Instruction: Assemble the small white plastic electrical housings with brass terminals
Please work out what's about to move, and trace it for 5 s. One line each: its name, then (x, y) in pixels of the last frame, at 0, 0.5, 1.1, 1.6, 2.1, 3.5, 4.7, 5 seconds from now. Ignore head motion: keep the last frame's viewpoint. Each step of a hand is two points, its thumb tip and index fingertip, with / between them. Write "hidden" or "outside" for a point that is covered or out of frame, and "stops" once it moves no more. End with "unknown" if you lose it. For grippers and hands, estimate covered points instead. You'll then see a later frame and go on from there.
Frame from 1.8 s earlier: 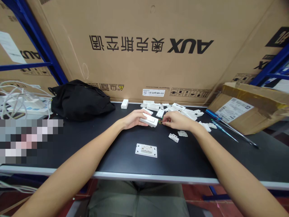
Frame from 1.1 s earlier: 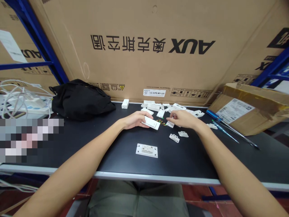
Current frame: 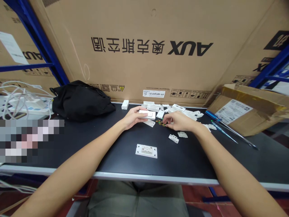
white plastic housing: (148, 115) (148, 115) (149, 115) (150, 116) (151, 113) (152, 111) (145, 116) (147, 114)
left hand: (148, 115)/(146, 111) (149, 116)/(147, 112) (150, 116)/(147, 112) (151, 117)/(149, 113) (154, 115)/(146, 112) (156, 113)/(149, 111) (147, 113)/(144, 112) (149, 107)/(147, 110)
right hand: (170, 125)/(164, 125) (170, 125)/(166, 123) (170, 126)/(167, 125) (169, 127)/(165, 126) (167, 117)/(170, 115) (160, 111)/(160, 117) (151, 119)/(148, 117) (154, 117)/(151, 118)

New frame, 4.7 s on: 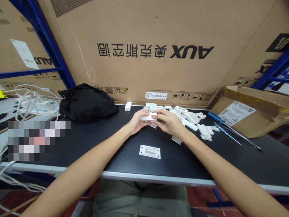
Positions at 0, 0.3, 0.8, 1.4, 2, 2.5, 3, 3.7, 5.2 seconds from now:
white plastic housing: (149, 117) (151, 115) (171, 139) (156, 158) (156, 160) (155, 159) (160, 158) (157, 159) (154, 160)
white base plate with printed label: (150, 152) (150, 152) (150, 152) (145, 155) (144, 159) (144, 158) (152, 155) hidden hidden
left hand: (150, 114)/(148, 114) (152, 108)/(150, 111) (141, 157)/(142, 139) (147, 163)/(145, 149) (147, 169)/(146, 147) (145, 167)/(145, 146) (154, 165)/(154, 146) (154, 172)/(156, 145) (150, 168)/(151, 154)
right hand: (154, 120)/(151, 119) (157, 119)/(154, 119) (177, 145)/(175, 129) (163, 164)/(154, 150) (163, 168)/(157, 157) (161, 168)/(155, 159) (163, 166)/(158, 159) (159, 166)/(155, 161) (165, 169)/(158, 158)

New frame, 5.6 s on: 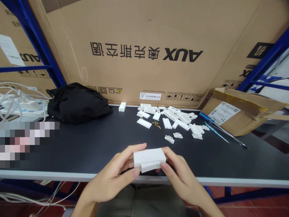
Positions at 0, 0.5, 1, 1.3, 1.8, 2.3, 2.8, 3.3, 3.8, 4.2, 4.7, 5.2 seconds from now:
white plastic housing: (149, 160) (150, 165) (151, 162) (149, 156) (140, 107) (128, 106) (124, 106) (126, 107) stops
flat white plate with holes: (167, 123) (167, 123) (167, 123) (167, 123) (167, 123) (167, 123) (167, 123) (167, 123) (167, 123) (167, 123) (166, 121) (149, 136)
left hand: (139, 170)/(145, 147) (138, 166)/(145, 147) (141, 161)/(146, 149) (140, 150)/(143, 144) (137, 143)/(135, 141) (141, 150)/(140, 154) (140, 149)/(141, 154) (140, 150)/(142, 154) (142, 152)/(143, 153) (145, 125)/(145, 122) (140, 130)/(140, 130) (139, 124)/(141, 123)
right hand: (158, 162)/(156, 163) (156, 168)/(160, 174) (158, 162)/(162, 174) (157, 162)/(154, 144) (144, 114)/(145, 113) (126, 108)/(129, 105) (124, 111)/(121, 104) (128, 111)/(123, 102) unknown

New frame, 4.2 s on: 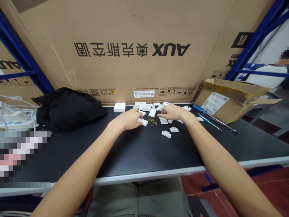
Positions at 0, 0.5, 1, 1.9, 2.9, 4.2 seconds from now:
flat white plate with holes: (163, 120) (161, 117) (146, 133) (145, 135) (145, 135) (138, 126)
long white cover plate: (143, 122) (141, 125) (137, 124) (137, 119) stops
small white terminal block: hidden hidden hidden hidden (154, 105) (150, 141)
left hand: (141, 122)/(141, 119) (137, 128)/(137, 128) (135, 123)/(137, 121) (129, 118)/(134, 115) (127, 118)/(133, 115) (138, 129)/(135, 125)
right hand: (159, 115)/(164, 117) (161, 119)/(162, 114) (151, 136)/(150, 130) (152, 117)/(152, 116) (152, 107)/(153, 104) (154, 143)/(148, 136)

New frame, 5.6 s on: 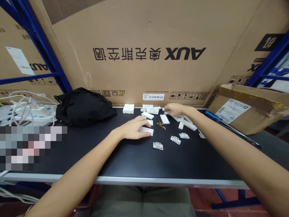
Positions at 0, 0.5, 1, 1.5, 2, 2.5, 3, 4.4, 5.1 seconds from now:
small white terminal block: (158, 146) (158, 146) (158, 146) (158, 146) (158, 145) (140, 122) hidden (135, 123) (135, 123)
small white terminal block: hidden hidden (161, 108) (162, 109) (165, 119) (161, 138) (160, 140) (157, 140) (156, 139)
left hand: (149, 134)/(150, 129) (151, 138)/(151, 134) (151, 135)/(146, 135) (154, 140)/(153, 134) (158, 151)/(162, 141) (144, 127)/(144, 120) (139, 122)/(137, 119) (155, 144)/(154, 140) (153, 142)/(153, 139)
right hand: (165, 114)/(165, 113) (165, 110)/(165, 108) (159, 111)/(158, 108) (158, 110)/(159, 107) (168, 122)/(166, 117) (166, 140)/(163, 137) (166, 128)/(167, 127) (163, 130)/(163, 132) (162, 135)/(161, 136)

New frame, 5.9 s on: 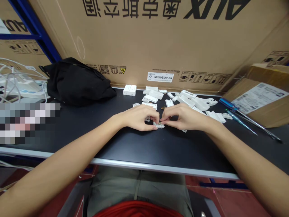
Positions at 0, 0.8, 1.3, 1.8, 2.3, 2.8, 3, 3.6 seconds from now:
left hand: (156, 128)/(157, 126) (156, 127)/(159, 128) (156, 128)/(159, 128) (157, 121)/(162, 123) (157, 127)/(157, 125) (157, 129)/(157, 128) (157, 130)/(157, 128) (168, 97)/(162, 100)
right hand: (164, 123)/(162, 126) (165, 124)/(161, 127) (165, 126)/(165, 129) (172, 116)/(171, 119) (168, 108)/(164, 106) (169, 109)/(167, 110) (166, 108)/(162, 107) (168, 103)/(165, 105)

